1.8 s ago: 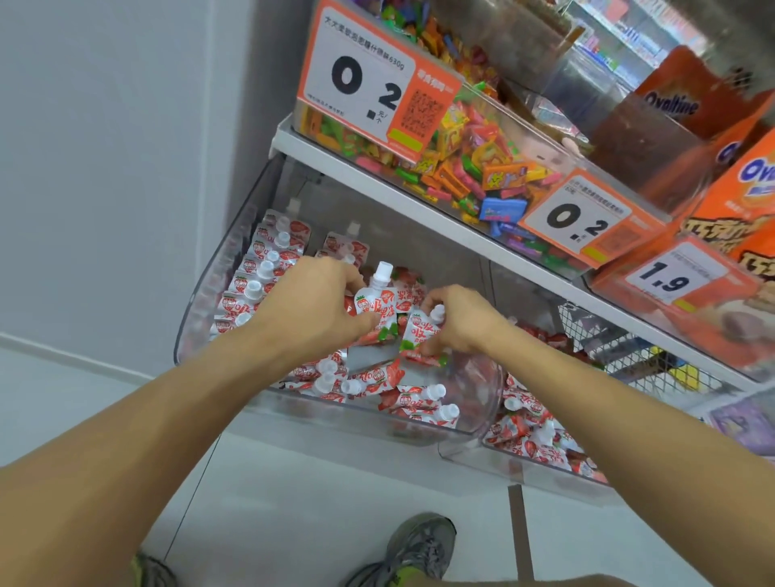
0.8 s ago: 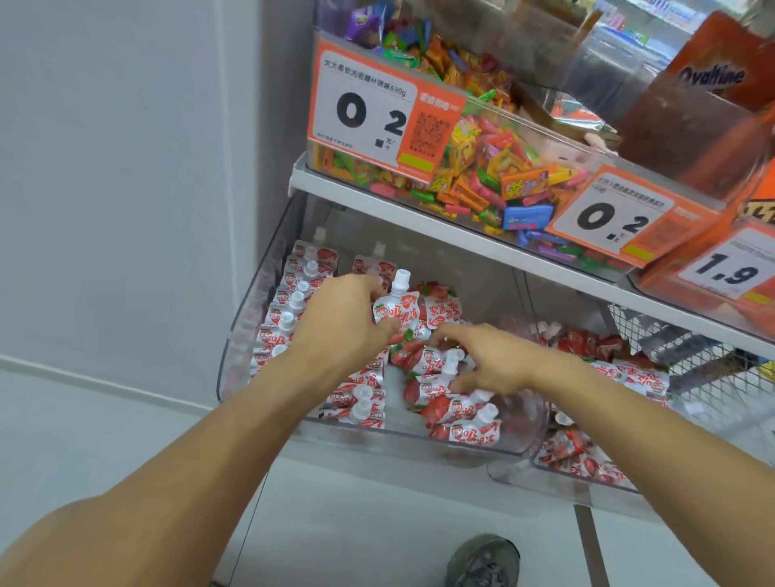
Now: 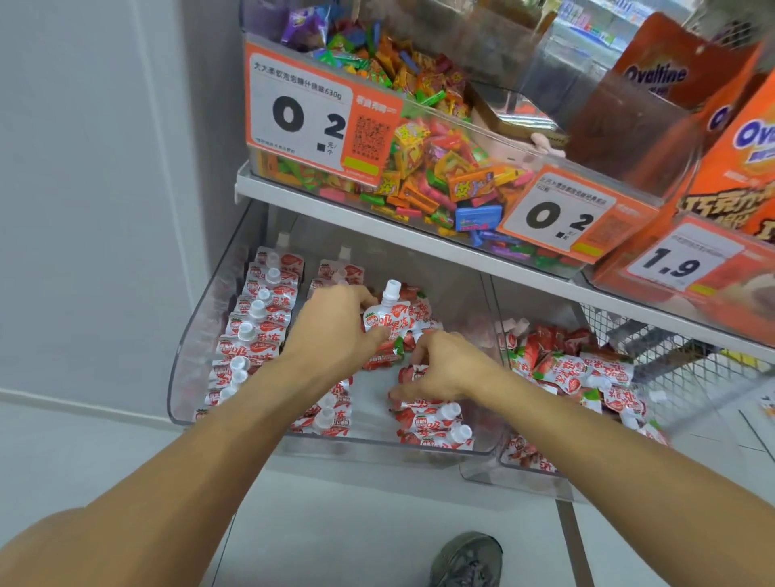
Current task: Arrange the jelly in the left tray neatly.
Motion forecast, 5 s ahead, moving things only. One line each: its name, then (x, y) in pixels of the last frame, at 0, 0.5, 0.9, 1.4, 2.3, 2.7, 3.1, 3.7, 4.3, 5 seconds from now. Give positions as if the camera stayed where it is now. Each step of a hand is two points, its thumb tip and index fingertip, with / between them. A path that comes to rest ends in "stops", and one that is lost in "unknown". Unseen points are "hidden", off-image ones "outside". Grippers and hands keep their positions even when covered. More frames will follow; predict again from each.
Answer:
red and white jelly pouch: (387, 322) (412, 339) (374, 322) (349, 320) (348, 320) (355, 324) (348, 305) (369, 303) (364, 291) (358, 296)
red and white jelly pouch: (414, 378) (428, 366) (428, 366) (428, 366) (428, 366) (428, 366) (428, 366) (428, 366) (428, 366) hidden
red and white jelly pouch: hidden hidden (408, 309) (407, 307) (405, 310) (400, 344) (397, 346) (384, 334) (360, 315) (357, 319)
left hand: (390, 319)/(377, 297) (403, 342)/(394, 312) (377, 321)/(361, 295) (356, 318)/(339, 287) (355, 317)/(338, 283) (360, 319)/(346, 288) (354, 297)/(337, 280) (383, 316)/(387, 276) (369, 322)/(367, 276) (369, 326)/(359, 277)
right hand: (393, 395)/(418, 370) (438, 363)/(442, 341) (408, 308)/(418, 278) (396, 322)/(410, 293) (402, 335)/(414, 314) (407, 349)/(407, 340) (402, 364)/(393, 324) (388, 297)/(374, 314) (396, 334)/(385, 294) (423, 343)/(429, 318)

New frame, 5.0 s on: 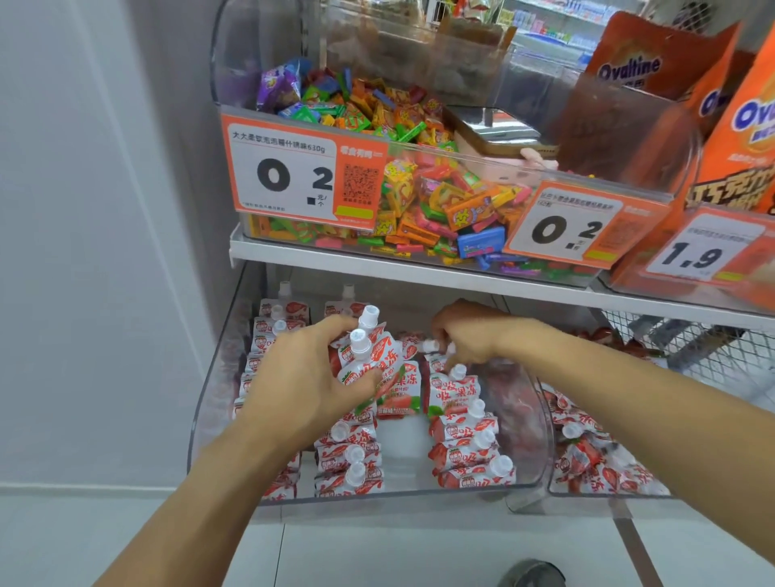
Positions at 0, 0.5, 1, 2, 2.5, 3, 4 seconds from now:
red and white jelly pouch: (369, 339) (390, 335) (382, 334) (411, 328) (451, 329) (468, 349) (526, 355)
red and white jelly pouch: (373, 364) (389, 360) (381, 359) (412, 349) (447, 343) (464, 357) (519, 370)
red and white jelly pouch: (400, 391) (400, 391) (400, 391) (400, 391) (400, 391) (400, 391) (427, 314)
left hand: (387, 369)/(367, 318) (396, 362)/(374, 308) (387, 363)/(368, 315) (422, 350)/(406, 312) (442, 340)/(434, 308) (454, 351)/(449, 328) (435, 320)/(423, 289)
right hand: (443, 370)/(444, 343) (420, 372)/(435, 355) (412, 380)/(406, 342) (459, 438)/(457, 369) (456, 435)/(450, 361) (467, 398)/(483, 319) (479, 373)/(509, 309)

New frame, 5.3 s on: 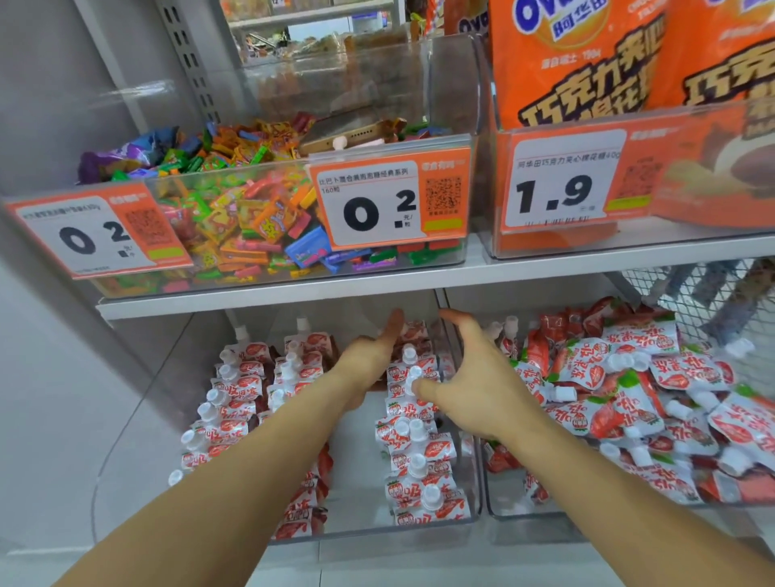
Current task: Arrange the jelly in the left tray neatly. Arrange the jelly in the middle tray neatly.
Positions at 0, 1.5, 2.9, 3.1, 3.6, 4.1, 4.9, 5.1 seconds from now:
red and white jelly pouch: hidden hidden (588, 411) (565, 400) (579, 434) (603, 452) (536, 477) (519, 499)
red and white jelly pouch: hidden hidden hidden hidden (640, 389) (710, 447) (520, 437) (521, 472)
left hand: (402, 306)/(402, 340) (420, 323)/(413, 339) (596, 449)/(574, 403) (571, 392)/(551, 376) (588, 445)/(557, 413) (585, 429)/(588, 445) (544, 448)/(525, 422) (532, 477)/(476, 451)
right hand: (414, 379)/(440, 303) (416, 377)/(441, 302) (614, 491)/(609, 384) (579, 457)/(573, 355) (669, 402)/(634, 366) (744, 508)/(689, 409) (556, 462)/(525, 419) (533, 478)/(496, 424)

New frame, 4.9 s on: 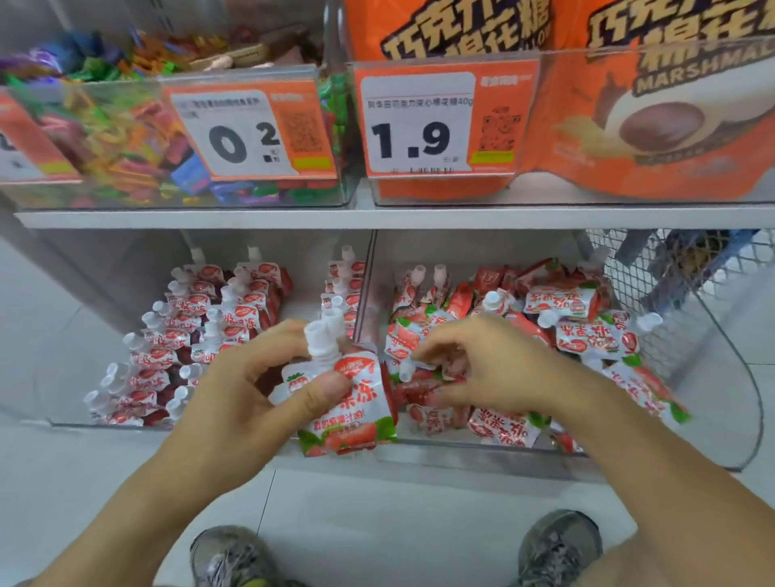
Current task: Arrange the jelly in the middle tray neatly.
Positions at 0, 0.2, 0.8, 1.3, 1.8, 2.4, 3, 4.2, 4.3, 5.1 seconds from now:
red and white jelly pouch: (343, 403) (323, 419) (291, 416) (285, 399) (344, 369) (406, 366) (443, 401) (415, 395) (408, 397) (391, 425)
red and white jelly pouch: (339, 369) (322, 398) (278, 392) (265, 379) (312, 344) (385, 349) (423, 388) (393, 390) (388, 393) hidden
pair of red and white jelly pouches: (418, 329) (418, 329) (418, 329) (418, 329) (418, 329) (418, 329) (418, 329) (418, 329) (418, 329) (344, 370)
left hand: (349, 380)/(357, 358) (333, 402)/(316, 378) (304, 393)/(305, 326) (300, 369)/(297, 307) (367, 352)/(335, 293) (420, 350)/(406, 309) (455, 402)/(440, 361) (412, 428)/(393, 393) (422, 423)/(401, 354) (313, 382)/(307, 373)
right hand: (429, 402)/(416, 362) (412, 413)/(394, 364) (404, 427)/(393, 414) (412, 431)/(389, 419) (440, 407)/(415, 369) (433, 446)/(415, 374) (423, 431)/(411, 391) (403, 405)/(418, 384) (399, 407)/(404, 374) (410, 364)/(386, 330)

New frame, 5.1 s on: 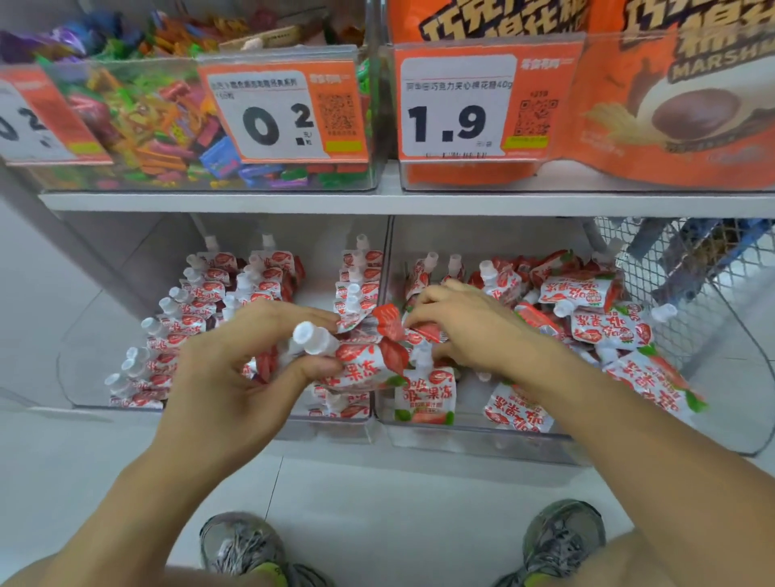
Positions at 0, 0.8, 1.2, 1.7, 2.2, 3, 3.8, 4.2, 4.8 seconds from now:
pair of red and white jelly pouches: (361, 357) (351, 358) (334, 360) (327, 363) (318, 356) (308, 362) (318, 328) (443, 337) (430, 331)
red and white jelly pouch: (424, 332) (425, 328) (419, 336) (450, 317) (431, 387) (429, 386) (418, 370) stops
left hand: (338, 366)/(331, 357) (343, 345)/(333, 323) (329, 350)/(325, 325) (332, 352)/(324, 327) (323, 342)/(312, 323) (321, 347)/(312, 328) (327, 326)/(319, 306) (409, 322)/(414, 308) (396, 369)/(392, 303)
right hand: (426, 352)/(402, 318) (416, 330)/(432, 327) (427, 359)/(424, 323) (430, 298)/(448, 286) (423, 310)/(427, 355) (413, 376)/(416, 351) (419, 358)/(410, 335) (424, 380)/(413, 273) (427, 354)/(420, 303)

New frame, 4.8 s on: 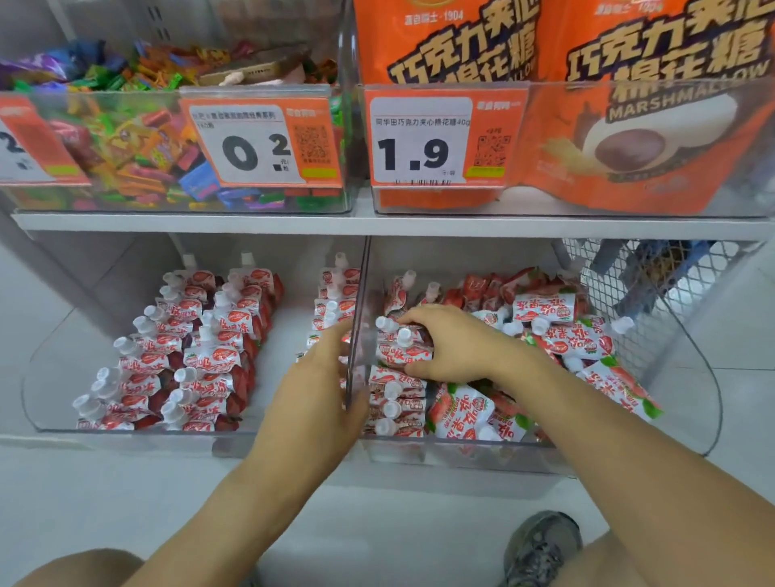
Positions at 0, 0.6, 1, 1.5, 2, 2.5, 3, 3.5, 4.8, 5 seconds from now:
pair of red and white jelly pouches: (403, 346) (389, 351) (373, 346) stops
red and white jelly pouch: (398, 294) (398, 294) (398, 294) (394, 289) (398, 291) (400, 315) (404, 312) (399, 312) (392, 319) (392, 316)
right hand: (403, 368)/(397, 319) (404, 366)/(398, 326) (418, 280)/(415, 270) (394, 281)/(414, 297) (416, 287)/(413, 282) (409, 290)/(411, 303) (431, 327)/(430, 285) (420, 330)/(425, 291) (388, 293)/(393, 300) (373, 276)/(380, 281)

